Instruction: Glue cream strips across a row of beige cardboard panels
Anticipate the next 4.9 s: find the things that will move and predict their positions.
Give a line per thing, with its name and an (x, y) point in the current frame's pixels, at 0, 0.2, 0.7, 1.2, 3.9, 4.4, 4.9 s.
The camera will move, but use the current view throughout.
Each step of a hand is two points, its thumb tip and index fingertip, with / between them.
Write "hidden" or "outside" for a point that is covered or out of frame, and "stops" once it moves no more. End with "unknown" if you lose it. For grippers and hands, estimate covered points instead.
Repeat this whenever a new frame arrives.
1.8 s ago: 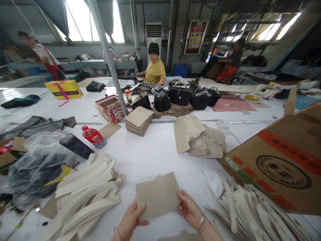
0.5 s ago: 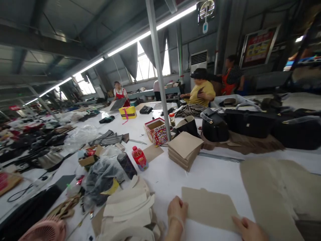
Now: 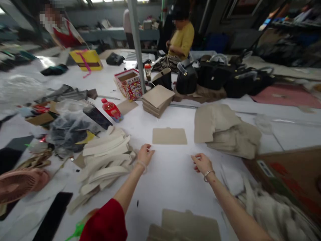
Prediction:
beige tabbed cardboard panel: (191, 224) (191, 224) outside (181, 218) hidden (179, 197) (172, 150)
left hand: (153, 152)/(151, 148) (152, 185)/(150, 179) (163, 232)/(159, 222) (156, 203)/(155, 207) unknown
right hand: (192, 157)/(195, 159) (207, 199)/(209, 195) outside (205, 215)/(206, 219) unknown

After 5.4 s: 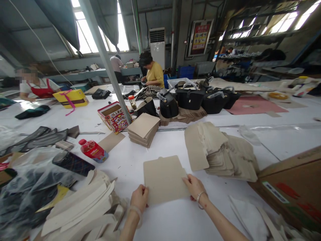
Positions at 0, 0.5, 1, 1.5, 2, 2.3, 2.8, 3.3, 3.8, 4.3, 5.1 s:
beige tabbed cardboard panel: hidden hidden outside outside (176, 230) (172, 203) (172, 210) (173, 211) (173, 212) (173, 209) (174, 215)
left hand: (147, 187)/(148, 193) (146, 188)/(147, 194) (148, 192)/(144, 196) outside (149, 223)/(148, 235) (148, 194)/(147, 201) (148, 199)/(147, 198) (147, 201)/(146, 197) (147, 203)/(147, 197) (148, 203)/(147, 198) outside
right hand: (184, 178)/(187, 184) (185, 178)/(187, 184) (186, 181)/(192, 182) outside (197, 214)/(204, 222) (188, 186)/(193, 192) (192, 193)/(194, 197) (193, 196)/(194, 195) (194, 197)/(194, 194) (193, 197)/(193, 194) outside

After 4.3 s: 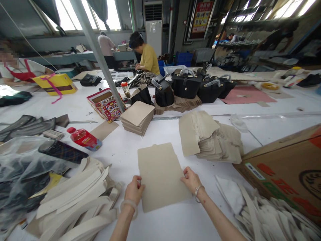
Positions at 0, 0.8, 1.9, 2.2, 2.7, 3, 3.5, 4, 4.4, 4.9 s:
beige tabbed cardboard panel: hidden outside outside outside outside outside (170, 224) (170, 226) (170, 223) (173, 223)
left hand: (142, 186)/(141, 182) outside outside outside unknown
right hand: (184, 179)/(184, 177) outside outside outside outside outside (195, 206)/(196, 214) (196, 205)/(195, 211) (195, 205)/(195, 210) (195, 204)/(196, 207)

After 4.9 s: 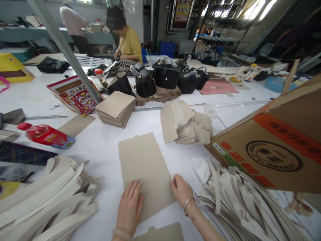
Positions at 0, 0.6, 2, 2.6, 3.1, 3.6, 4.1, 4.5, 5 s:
beige tabbed cardboard panel: (146, 177) (145, 177) (140, 179) (141, 177) (142, 178) (142, 177) (146, 181) stops
right hand: (173, 182)/(173, 184) (162, 168)/(163, 165) (158, 186)/(153, 174) (158, 173)/(156, 177) (160, 173)/(157, 174) (165, 179)/(163, 177) (169, 197)/(166, 190) (166, 194)/(165, 193) (167, 193)/(168, 197)

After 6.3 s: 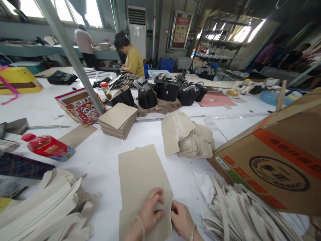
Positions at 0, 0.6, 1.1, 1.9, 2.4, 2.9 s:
beige tabbed cardboard panel: (142, 175) (141, 174) (136, 172) stops
left hand: (160, 217)/(163, 206) (159, 207)/(162, 195) (153, 171)/(153, 173) (152, 174)/(154, 175) stops
right hand: (171, 209)/(170, 215) (160, 170)/(162, 166) (157, 176)/(153, 179) (157, 170)/(155, 172) (162, 167)/(159, 167) (156, 169)/(154, 171)

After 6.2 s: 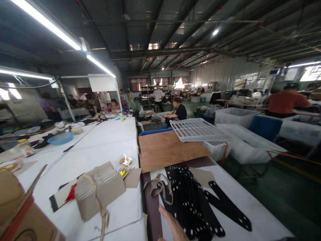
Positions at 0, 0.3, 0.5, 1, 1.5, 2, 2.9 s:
right hand: (158, 238)/(159, 206) outside/(153, 224) unknown

